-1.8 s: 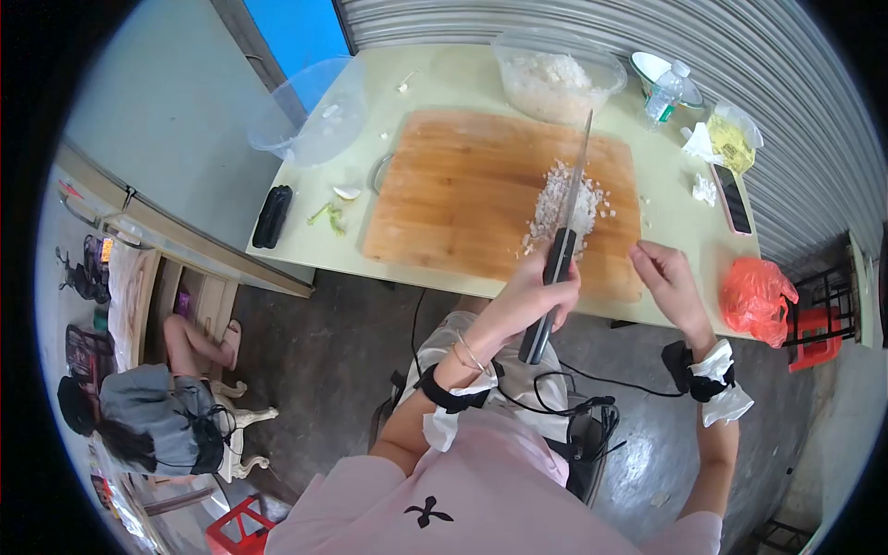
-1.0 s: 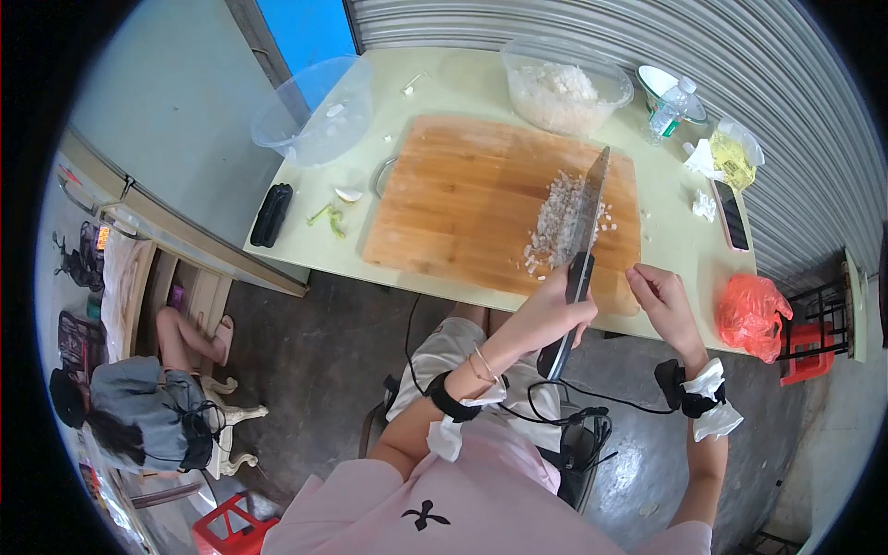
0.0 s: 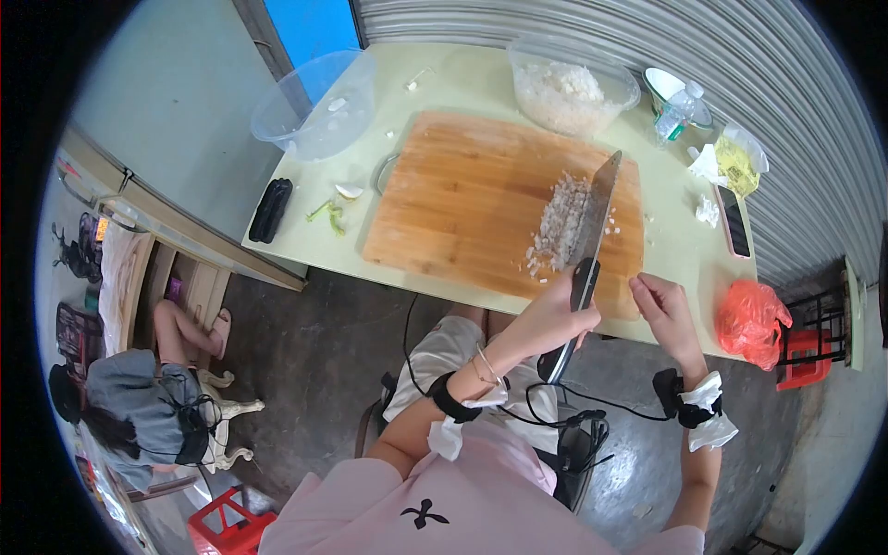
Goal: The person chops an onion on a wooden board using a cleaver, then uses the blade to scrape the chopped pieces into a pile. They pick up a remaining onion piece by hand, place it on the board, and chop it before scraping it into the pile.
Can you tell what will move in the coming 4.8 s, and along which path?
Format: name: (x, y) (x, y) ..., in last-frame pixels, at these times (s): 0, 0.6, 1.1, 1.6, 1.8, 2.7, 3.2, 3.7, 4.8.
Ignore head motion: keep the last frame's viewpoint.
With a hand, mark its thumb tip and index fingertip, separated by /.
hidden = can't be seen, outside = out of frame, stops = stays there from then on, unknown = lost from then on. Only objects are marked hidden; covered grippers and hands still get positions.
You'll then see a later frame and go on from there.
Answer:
cleaver with black handle: (588, 255) (600, 253) (599, 253) (595, 246) (585, 244) (565, 239) (549, 225) (536, 226) (550, 233)
left hand: (600, 316)/(593, 297) (609, 317)/(602, 301) (611, 310)/(603, 297) (605, 310)/(598, 296) (593, 307)/(589, 290) (565, 305)/(563, 286) (549, 287)/(546, 273) (534, 294)/(534, 275) (551, 298)/(552, 275)
right hand: (635, 281)/(643, 300) (640, 283)/(648, 302) (641, 293)/(650, 311) (638, 301)/(648, 319) (632, 305)/(641, 324) (630, 307)/(635, 323) (623, 313)/(631, 332) (622, 304)/(630, 320) (633, 306)/(641, 328)

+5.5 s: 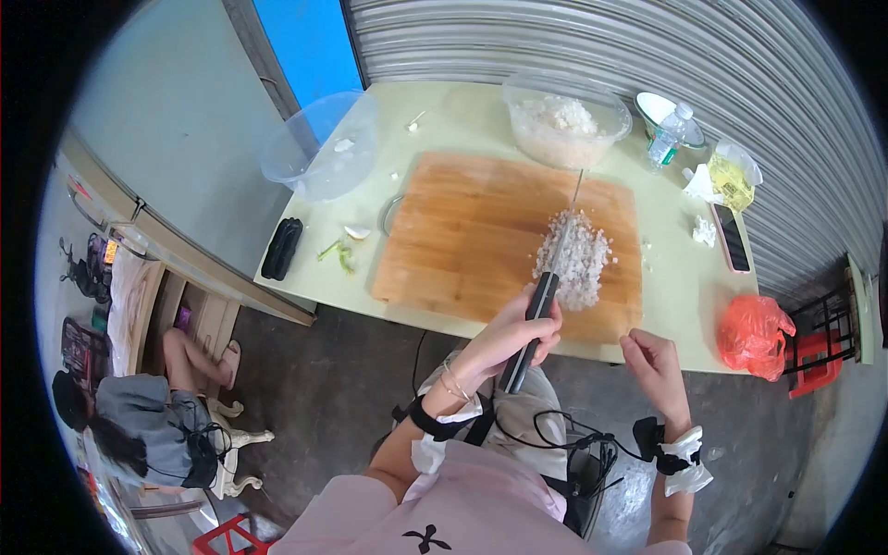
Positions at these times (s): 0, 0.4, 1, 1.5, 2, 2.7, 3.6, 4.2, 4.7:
cleaver with black handle: (552, 269) (557, 266) (572, 277) (571, 284) (583, 284) (590, 294) (594, 291) (558, 289) (532, 274)
left hand: (555, 332)/(552, 314) (558, 334)/(558, 310) (573, 339)/(569, 324) (574, 353)/(571, 327) (585, 353)/(583, 331) (596, 365)/(595, 333) (602, 354)/(599, 334) (559, 355)/(557, 332) (536, 342)/(533, 319)
right hand: (627, 339)/(636, 359) (621, 352)/(629, 369) (626, 364)/(635, 376) (630, 361)/(638, 372) (637, 347)/(646, 352) (636, 354)/(637, 344) (651, 358)/(652, 351) (617, 364)/(621, 359) (590, 366)/(595, 363)

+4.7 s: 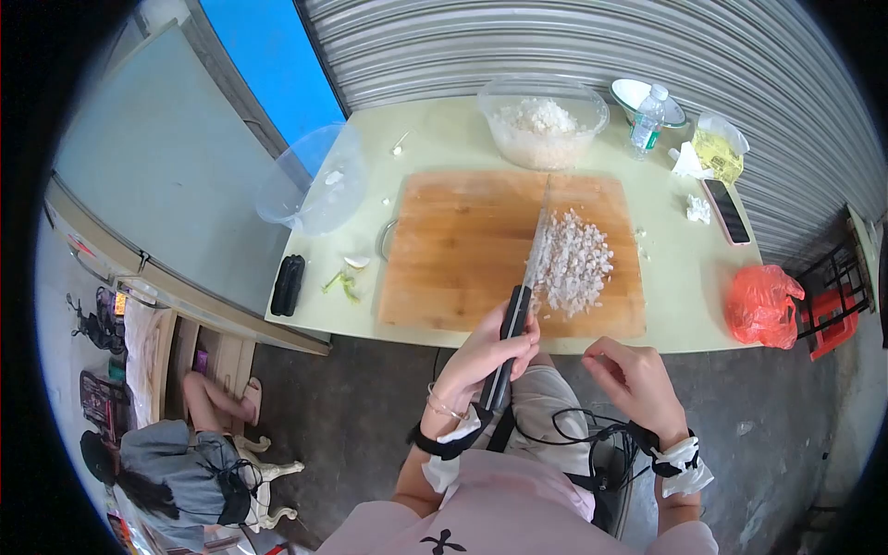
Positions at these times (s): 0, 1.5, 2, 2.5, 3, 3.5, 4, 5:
cleaver with black handle: (524, 282) (518, 302) (563, 287) (500, 298) (555, 294) (567, 287) (560, 286) (543, 284)
left hand: (536, 346)/(531, 325) (539, 362)/(528, 338) (584, 347)/(574, 324) (527, 358)/(515, 336) (578, 354)/(567, 329) (583, 349)/(575, 324) (577, 344)/(569, 328) (555, 352)/(551, 327)
right hand: (593, 363)/(598, 359) (585, 365)/(592, 361) (604, 361)/(609, 360) (597, 356)/(601, 354) (605, 359)/(608, 358) (611, 357)/(613, 357) (612, 356)/(613, 355) (605, 358)/(609, 356)

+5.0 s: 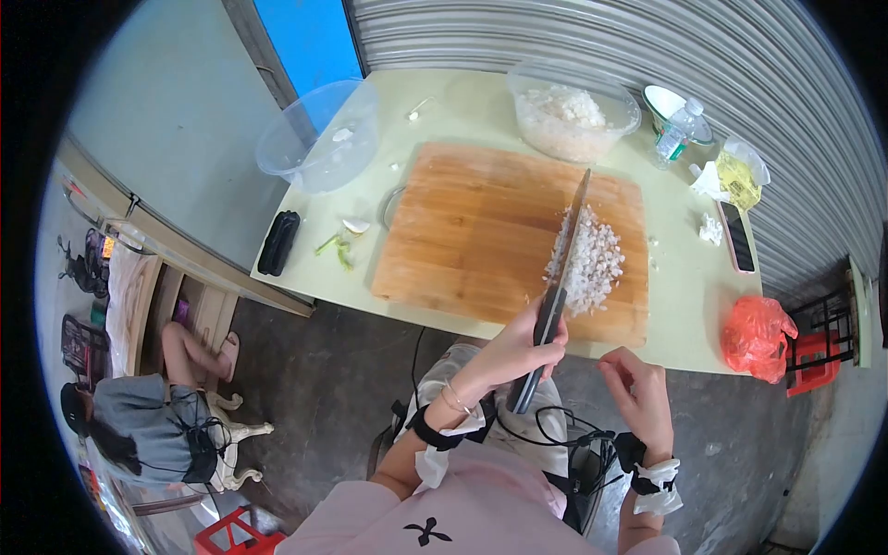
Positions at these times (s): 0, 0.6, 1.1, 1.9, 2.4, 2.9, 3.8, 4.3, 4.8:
cleaver with black handle: (558, 280) (549, 281) (567, 286) (592, 285) (591, 286) (593, 290) (607, 296) (606, 299) (598, 291)
left hand: (561, 354)/(560, 326) (556, 350)/(552, 324) (575, 360)/(572, 330) (600, 359)/(599, 320) (603, 355)/(603, 324) (600, 358)/(602, 327) (611, 364)/(615, 330) (609, 367)/(611, 332) (608, 352)/(606, 332)
right hand: (607, 365)/(610, 364) (604, 366)/(607, 363) (613, 361)/(616, 359) (583, 381)/(612, 305) (569, 399)/(612, 308) (571, 401)/(607, 318) (585, 405)/(620, 325) (607, 394)/(631, 325) (626, 393)/(632, 350)

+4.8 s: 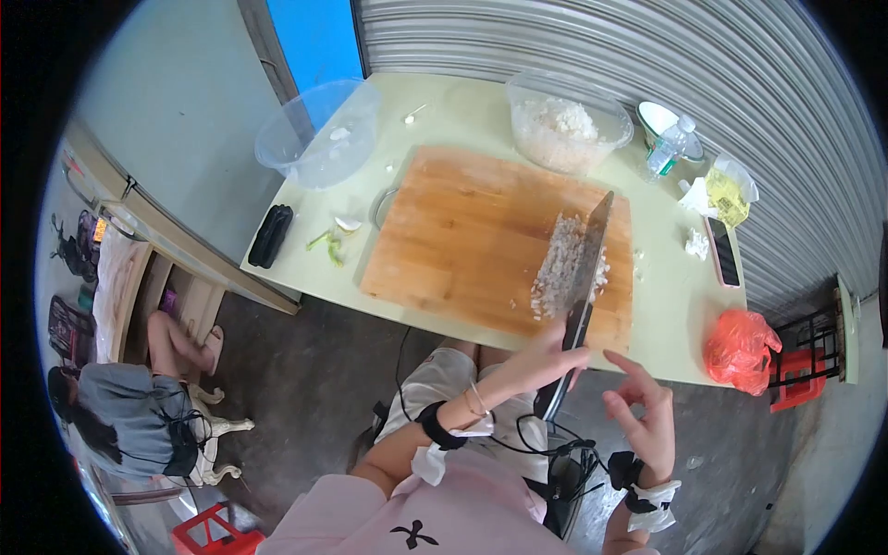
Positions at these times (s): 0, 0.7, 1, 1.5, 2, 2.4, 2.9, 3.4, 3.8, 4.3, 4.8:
cleaver with black handle: (583, 297) (584, 304) (584, 298) (584, 298) (590, 303) (598, 307) (591, 300) (597, 308) (592, 306) (608, 319) (592, 324)
left hand: (590, 357)/(589, 337) (587, 368)/(585, 344) (592, 366)/(585, 343) (591, 364)/(587, 335) (591, 376)/(592, 340) (601, 378)/(601, 348) (599, 363)/(593, 342) (600, 377)/(600, 346) (595, 370)/(591, 347) (603, 388)/(607, 356) (588, 380)/(588, 367)
right hand: (607, 397)/(614, 355) (612, 391)/(612, 364) (614, 390)/(614, 362) (607, 394)/(606, 366) (613, 390)/(613, 366) (612, 389)/(613, 364) (610, 393)/(610, 366) (613, 390)/(613, 366) (593, 394)/(595, 365) (603, 390)/(611, 369) (584, 385)/(594, 371)

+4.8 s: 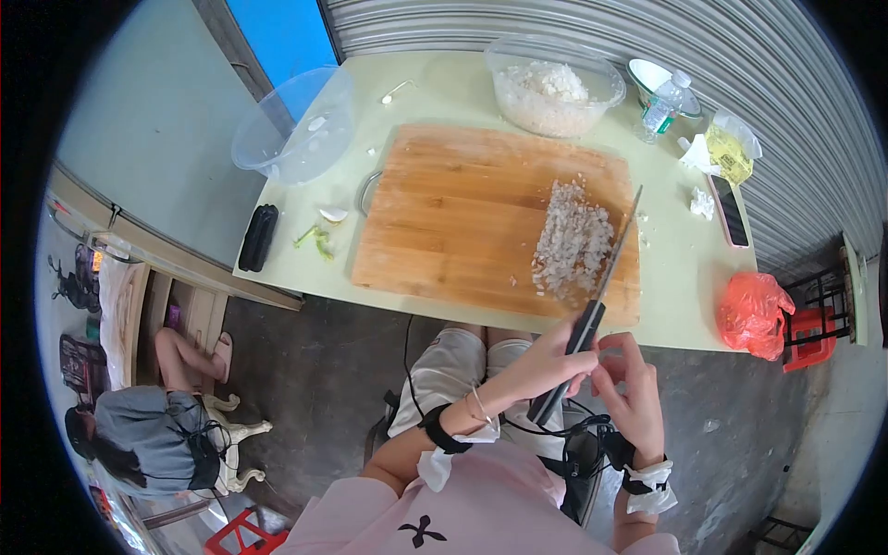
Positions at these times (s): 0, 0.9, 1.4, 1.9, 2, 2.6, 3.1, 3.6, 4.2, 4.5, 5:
cleaver with black handle: (598, 298) (523, 254) (498, 244) (498, 244) (498, 245) (506, 253) (512, 255) (516, 257) (529, 257) (533, 259) (543, 272)
pile of chopped onion: (572, 240) (542, 209) (544, 217) stops
left hand: (598, 359)/(597, 345) (517, 315)/(520, 297) (496, 313)/(498, 289) (501, 319)/(505, 289) (506, 321)/(507, 290) (514, 331)/(512, 301) (522, 331)/(518, 302) (525, 334)/(523, 303) (542, 332)/(538, 305) (546, 335)/(540, 307) (554, 344)/(550, 318)
right hand: (594, 364)/(604, 348) (532, 341)/(538, 311) (602, 343)/(605, 315) (607, 351)/(607, 323) (607, 350)/(609, 321) (602, 347)/(602, 321) (607, 348)/(607, 325) (613, 349)/(612, 329) (619, 354)/(617, 335) stops

